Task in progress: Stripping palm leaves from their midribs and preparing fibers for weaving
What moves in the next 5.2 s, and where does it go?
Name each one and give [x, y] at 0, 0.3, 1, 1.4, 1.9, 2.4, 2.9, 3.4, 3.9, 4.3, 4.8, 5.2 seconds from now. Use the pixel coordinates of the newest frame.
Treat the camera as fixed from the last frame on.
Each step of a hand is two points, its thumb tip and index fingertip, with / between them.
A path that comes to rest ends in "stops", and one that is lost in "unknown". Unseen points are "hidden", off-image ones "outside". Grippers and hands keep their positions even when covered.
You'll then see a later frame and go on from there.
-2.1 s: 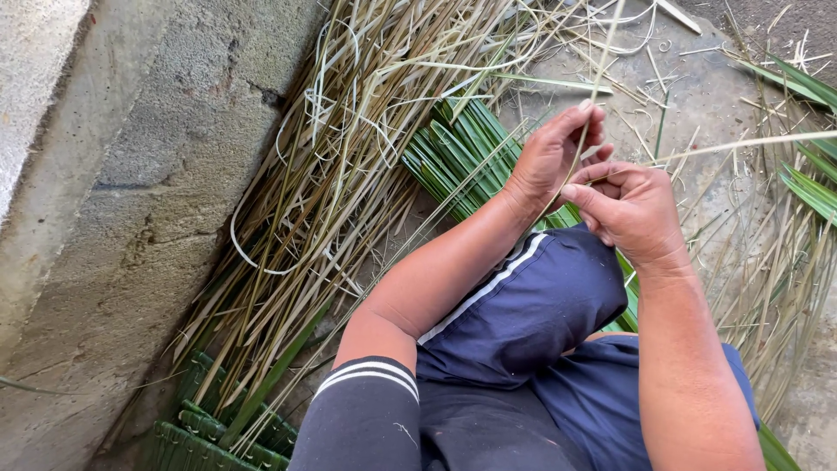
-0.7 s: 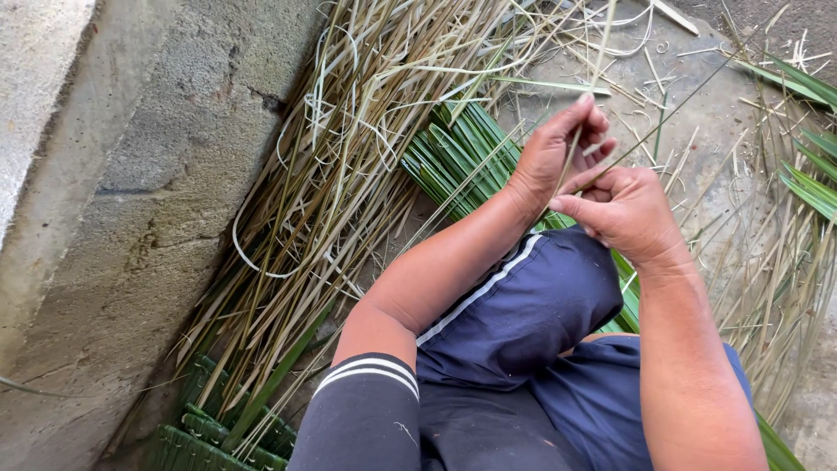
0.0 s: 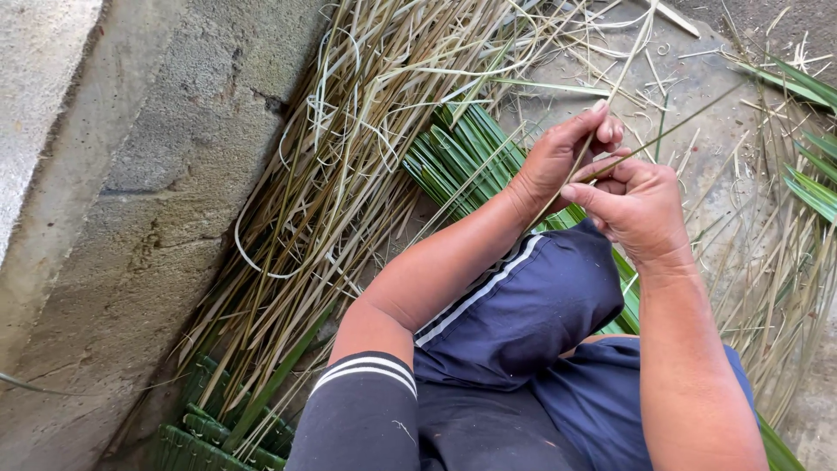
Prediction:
long green and pale palm strip: [570, 175] [560, 187] [577, 172] [562, 186] [593, 170] [561, 185] [583, 167] [534, 184] [595, 156] [559, 167] [578, 169] [580, 163]
left hand: [594, 106]/[603, 136] [579, 89]/[585, 114] [597, 105]/[597, 131] [573, 77]/[578, 102] [606, 120]/[617, 147] [583, 97]/[595, 113] [587, 150]/[602, 165] [552, 93]/[559, 108] [595, 140]/[621, 145] [575, 110]/[592, 126] [606, 101]/[635, 117] [595, 124]/[614, 131]
right hand: [573, 196]/[580, 182] [561, 206]/[568, 200] [584, 185]/[593, 171] [559, 213]/[566, 207] [601, 179]/[608, 163] [558, 209]/[563, 210] [582, 184]/[588, 168] [588, 224]/[594, 205] [609, 165]/[618, 143] [592, 187]/[597, 179] [582, 183]/[584, 168] [610, 165]/[611, 152]

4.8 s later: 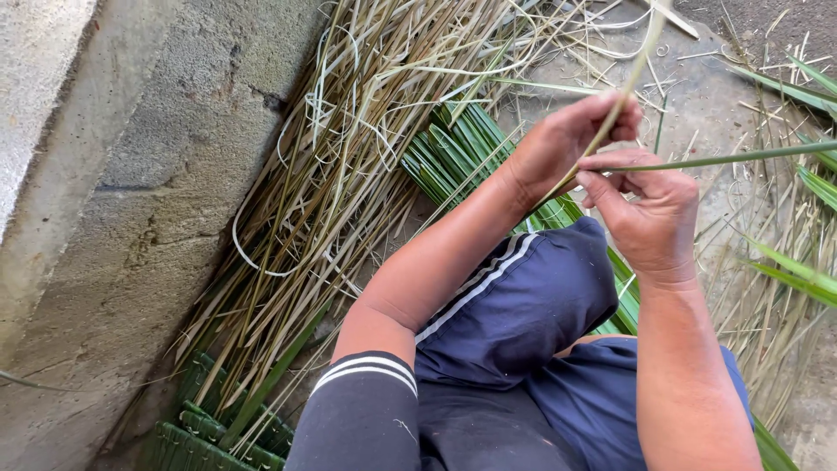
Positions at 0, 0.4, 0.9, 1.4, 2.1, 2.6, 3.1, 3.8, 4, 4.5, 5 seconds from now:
long green and pale palm strip: [579, 166] [582, 160] [553, 181] [592, 152] [554, 177] [571, 148] [548, 173] [547, 173] [522, 179] [570, 165] [557, 169]
left hand: [609, 98]/[638, 114] [596, 121]/[616, 129] [580, 94]/[596, 97] [592, 142]/[615, 138] [581, 91]/[601, 85] [576, 123]/[601, 112] [563, 90]/[584, 77] [540, 111]/[550, 145] [504, 112]/[510, 142] [601, 110]/[609, 129] [564, 116]/[575, 132]
right hand: [583, 181]/[585, 165] [612, 163]/[613, 149] [612, 205]/[615, 185] [614, 153]/[625, 136] [585, 200]/[592, 170] [595, 161]/[597, 144] [579, 195]/[588, 157] [574, 168]/[573, 164] [589, 182]/[588, 166] [574, 172]/[582, 158] [594, 170]/[598, 152]

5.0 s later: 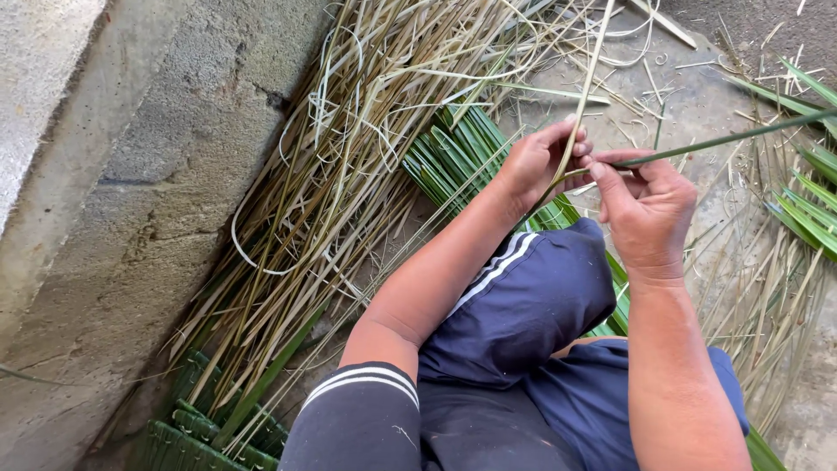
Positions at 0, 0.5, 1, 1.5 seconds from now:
long green and pale palm strip: [561, 171] [559, 170] [535, 187] [539, 193]
left hand: [569, 119]/[579, 136] [564, 101]/[586, 124] [537, 132]/[550, 138] [544, 162]/[559, 168]
right hand: [599, 173]/[603, 156] [565, 181]/[569, 171] [592, 187]/[598, 177] [550, 196]/[553, 188]

